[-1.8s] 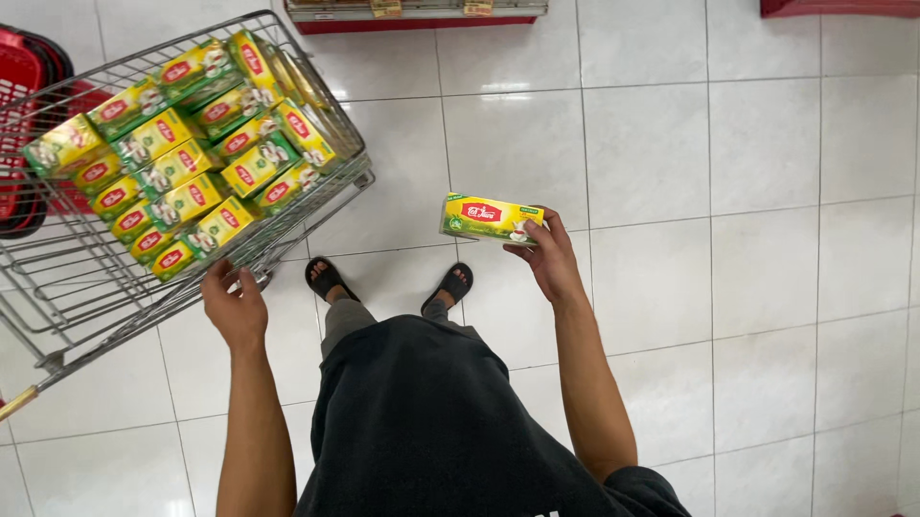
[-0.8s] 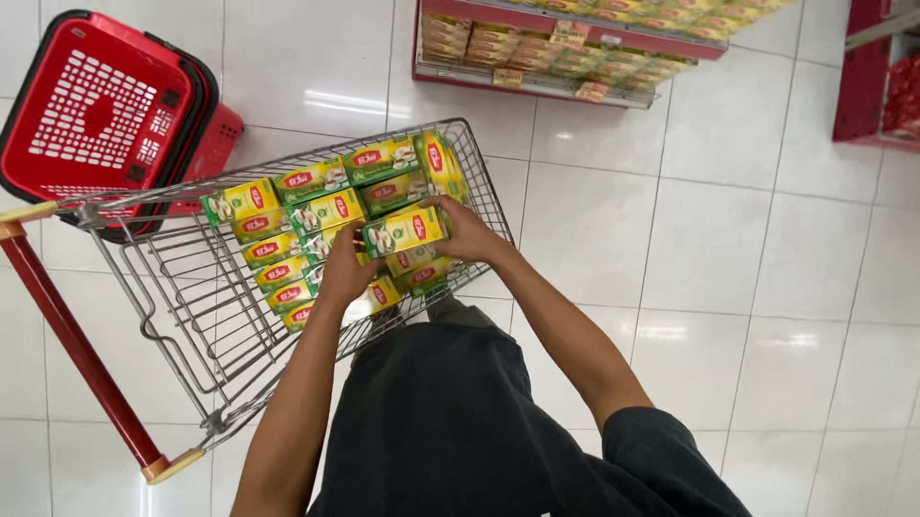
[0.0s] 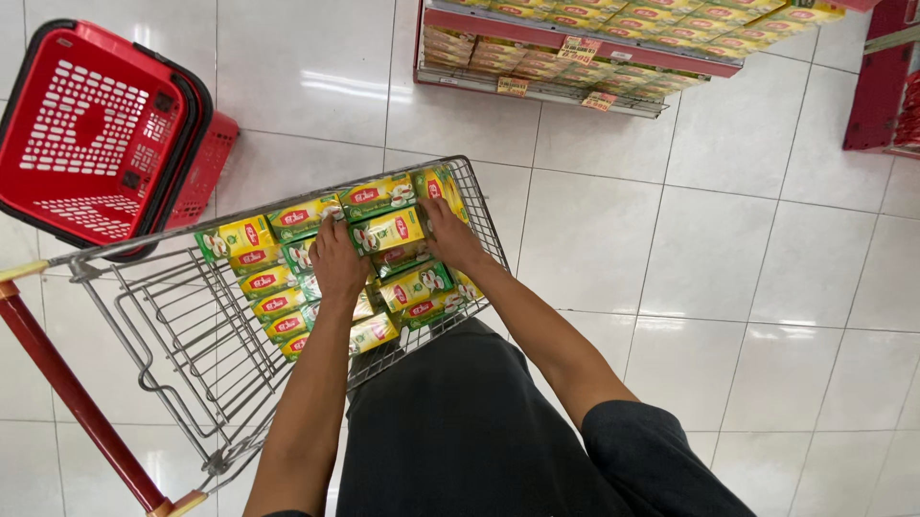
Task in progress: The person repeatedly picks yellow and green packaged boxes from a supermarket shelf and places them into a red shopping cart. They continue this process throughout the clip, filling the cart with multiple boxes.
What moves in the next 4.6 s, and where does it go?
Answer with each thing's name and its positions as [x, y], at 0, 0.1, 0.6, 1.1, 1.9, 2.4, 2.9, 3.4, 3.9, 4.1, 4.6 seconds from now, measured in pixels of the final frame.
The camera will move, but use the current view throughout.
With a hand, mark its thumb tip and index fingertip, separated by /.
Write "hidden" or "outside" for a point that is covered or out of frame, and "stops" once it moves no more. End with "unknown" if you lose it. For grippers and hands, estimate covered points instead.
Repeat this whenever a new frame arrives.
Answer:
metal shopping cart with red handle: [287, 294] [287, 294] [287, 294] [287, 294] [245, 232] [233, 220] [216, 202] [270, 198] [475, 105] stops
yellow and green tea box: [388, 231] [392, 227] [402, 222] [326, 142] stops
left hand: [367, 260]/[346, 226] [369, 255]/[351, 221] [400, 242]/[406, 211] [264, 305]/[223, 287] [47, 338]/[27, 347] unknown
right hand: [428, 238]/[417, 199] [430, 233]/[428, 193] [434, 238]/[449, 182] [492, 271]/[524, 243] [434, 254]/[461, 250] [414, 264]/[439, 243] [529, 318]/[535, 317] [563, 306]/[562, 303] [609, 143]/[610, 129] outside outside

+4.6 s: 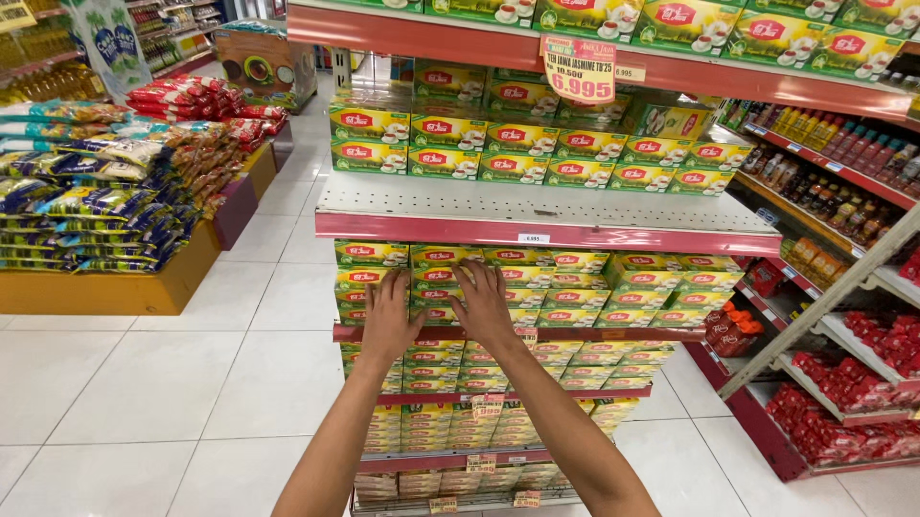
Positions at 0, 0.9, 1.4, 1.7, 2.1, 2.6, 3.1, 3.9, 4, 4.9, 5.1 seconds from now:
yellow and green tea box: [438, 277] [449, 302] [478, 396] [513, 495] outside outside outside outside outside outside outside
left hand: [428, 307]/[409, 267] [431, 311]/[427, 278] [464, 395]/[454, 354] [496, 457]/[492, 433] outside outside outside outside outside outside outside
right hand: [451, 293]/[450, 265] [467, 303]/[481, 278] [507, 408]/[531, 364] [543, 490]/[563, 459] outside outside outside outside outside unknown

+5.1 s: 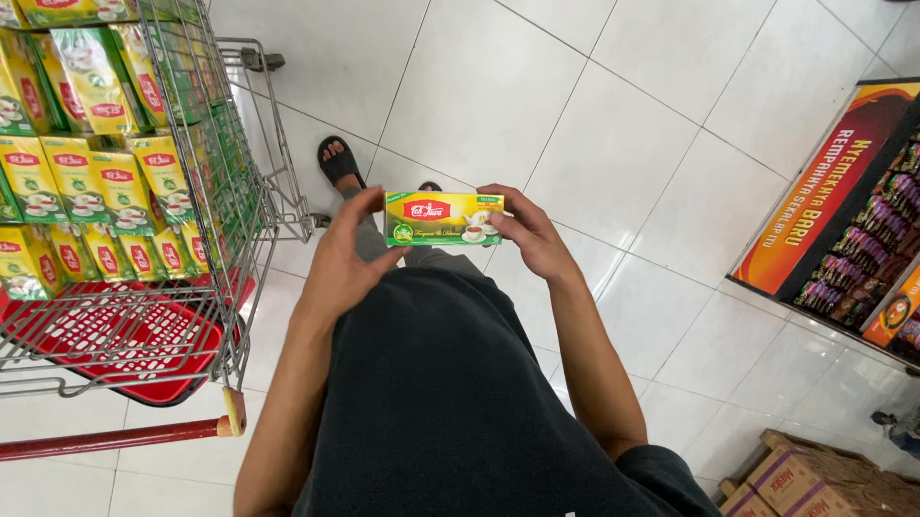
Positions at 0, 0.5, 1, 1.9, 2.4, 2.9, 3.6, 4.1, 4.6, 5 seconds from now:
yellow and green tea box: [443, 218] [296, 188] [151, 198] [113, 73] [111, 64] [95, 80] [103, 100] stops
left hand: [409, 253]/[379, 185] [294, 236]/[246, 218] [152, 236]/[130, 258] [137, 101]/[99, 120] [150, 76]/[102, 88] [138, 14]/[67, 2] outside outside unknown
right hand: [493, 215]/[481, 191] [426, 206]/[422, 166] [405, 218]/[401, 191] [535, 267]/[539, 263] [527, 231]/[530, 230] [496, 107]/[506, 110] outside outside unknown

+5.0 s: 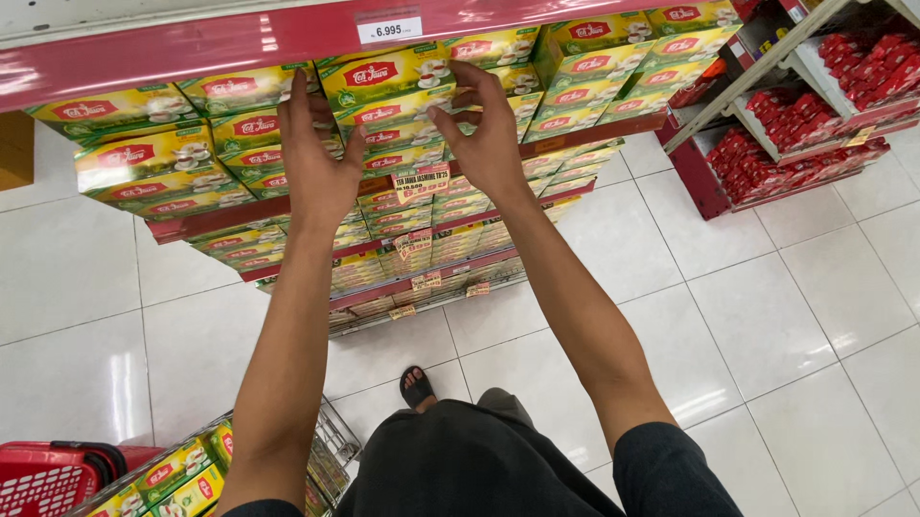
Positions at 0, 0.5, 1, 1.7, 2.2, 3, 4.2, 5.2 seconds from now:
yellow and green tea box: [385, 78] [402, 200] [444, 426] outside outside outside outside outside
left hand: [360, 124]/[300, 72] [369, 243]/[321, 192] [432, 475]/[396, 436] outside outside outside outside outside
right hand: [433, 110]/[450, 66] [450, 217]/[478, 162] [476, 422]/[472, 374] outside outside outside outside [223, 508]/[216, 492]

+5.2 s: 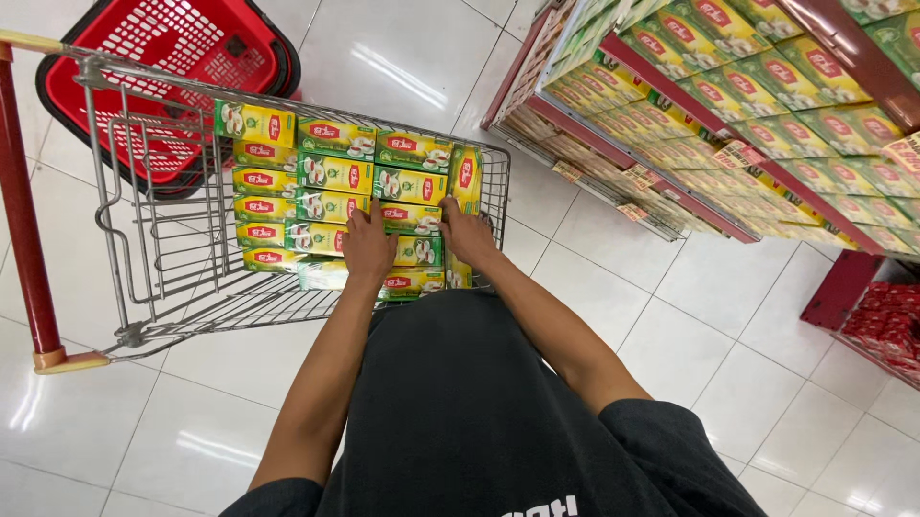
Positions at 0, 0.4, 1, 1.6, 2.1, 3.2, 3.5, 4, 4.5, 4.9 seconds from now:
yellow and green tea box: [325, 273] [325, 273] [325, 273] [327, 267] [323, 264] [345, 278] stops
left hand: [395, 233]/[376, 204] [431, 254]/[426, 225] [436, 294]/[437, 267] [341, 259]/[301, 258] [310, 252]/[273, 259] [428, 327]/[402, 323] [497, 342]/[486, 334] [587, 218]/[572, 207] outside outside
right hand: [441, 223]/[441, 205] [472, 229]/[465, 204] [558, 359]/[565, 354] [652, 355]/[655, 351] [660, 418]/[658, 415] [644, 360]/[640, 355] [673, 338]/[667, 331] [677, 290]/[669, 280] outside outside

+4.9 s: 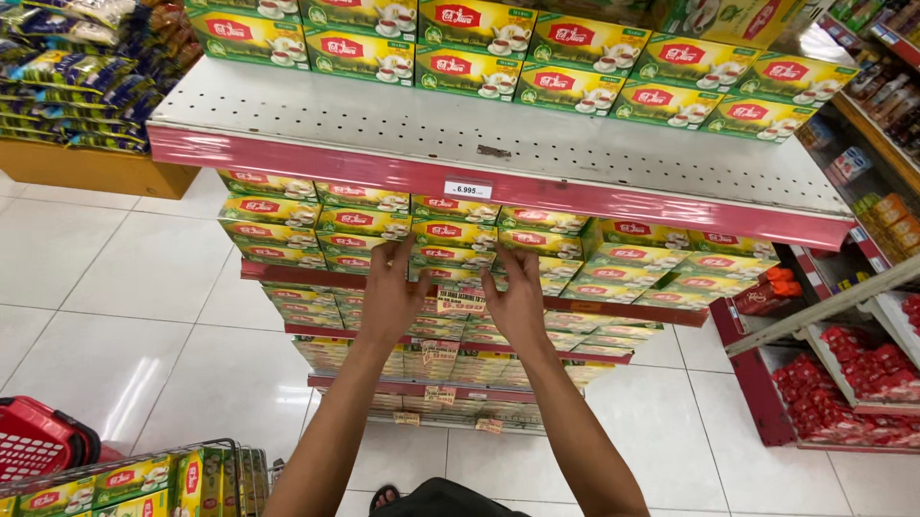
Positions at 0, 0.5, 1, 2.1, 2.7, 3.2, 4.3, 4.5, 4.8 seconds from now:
yellow and green tea box: [454, 233] [454, 233] [454, 233] [450, 239] [453, 262] [418, 399] outside outside outside
left hand: [425, 270]/[412, 234] [433, 275]/[410, 232] [426, 268]/[405, 230] [421, 270]/[415, 227] [414, 280]/[413, 239] [384, 416]/[375, 380] outside outside outside
right hand: [487, 269]/[498, 245] [483, 273]/[494, 244] [479, 276]/[492, 246] [467, 270]/[486, 257] [477, 273]/[491, 245] [438, 427]/[452, 385] outside outside outside

